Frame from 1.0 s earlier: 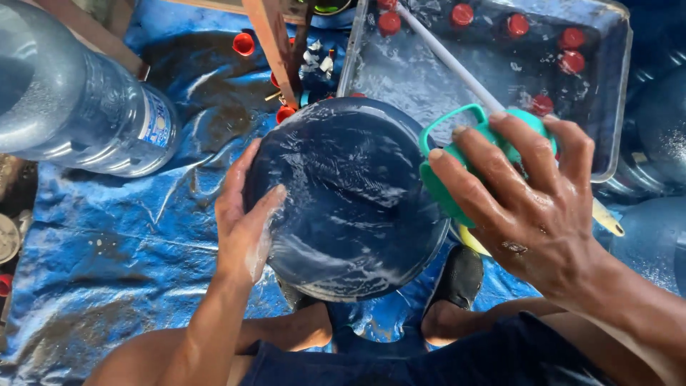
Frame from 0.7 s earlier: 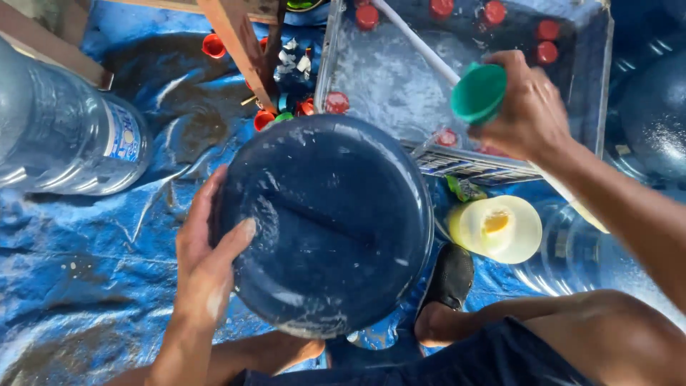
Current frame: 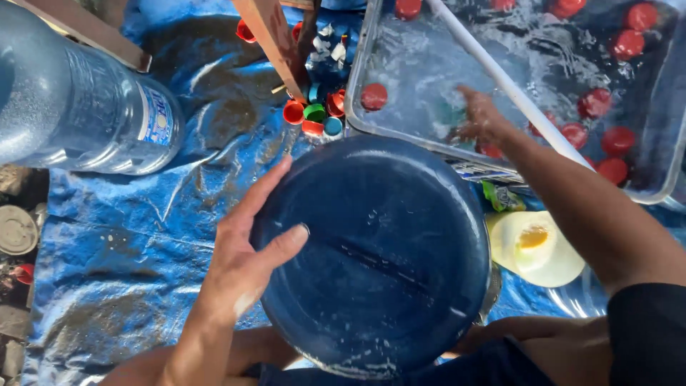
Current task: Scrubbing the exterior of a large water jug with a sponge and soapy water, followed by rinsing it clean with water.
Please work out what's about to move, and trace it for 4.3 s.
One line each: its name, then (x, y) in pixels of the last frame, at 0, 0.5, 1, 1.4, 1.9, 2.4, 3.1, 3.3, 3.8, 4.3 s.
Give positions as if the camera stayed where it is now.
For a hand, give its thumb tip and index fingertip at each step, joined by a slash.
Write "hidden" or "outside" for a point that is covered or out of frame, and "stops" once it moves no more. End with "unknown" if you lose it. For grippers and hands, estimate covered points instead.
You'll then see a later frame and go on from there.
large blue water jug: (371, 255) (359, 242) (369, 230) (360, 203) (372, 214) (374, 236) (356, 208) (366, 211) (415, 230) (428, 248)
green plastic mug: (456, 114) (541, 184) (530, 244) (528, 255) (522, 272) (504, 109) (497, 119) (534, 128) (575, 212) (610, 219)
left hand: (306, 228)/(288, 161) (291, 227)/(262, 171) (308, 245)/(265, 173) (292, 224)/(251, 169) (322, 244)/(267, 176) (307, 252)/(267, 177) (299, 242)/(268, 179) (312, 241)/(287, 197) (348, 250)/(318, 181) (356, 258)/(317, 178)
right hand: (455, 129)/(457, 105) (510, 228)/(545, 134) (503, 252)/(536, 205) (509, 265)/(529, 214) (473, 264)/(519, 227) (484, 148)/(507, 85) (485, 150)/(494, 101) (510, 163)/(533, 100) (539, 222)/(583, 166) (568, 203)/(613, 178)

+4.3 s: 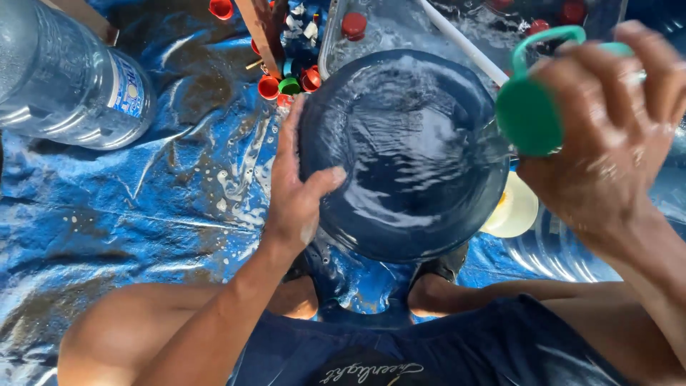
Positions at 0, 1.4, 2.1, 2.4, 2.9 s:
large blue water jug: (403, 155) (309, 160) (353, 152) (358, 157) (353, 148)
green plastic mug: (547, 107) (458, 65) (433, 61) (442, 21) (425, 23)
left hand: (340, 166)/(302, 98) (183, 118)/(173, 109) (396, 110)/(386, 73) (420, 100)/(402, 71) (410, 82)/(392, 52)
right hand: (515, 105)/(545, 64) (439, 91)/(465, 45) (421, 88)/(427, 45) (424, 40)/outside (413, 44)/outside

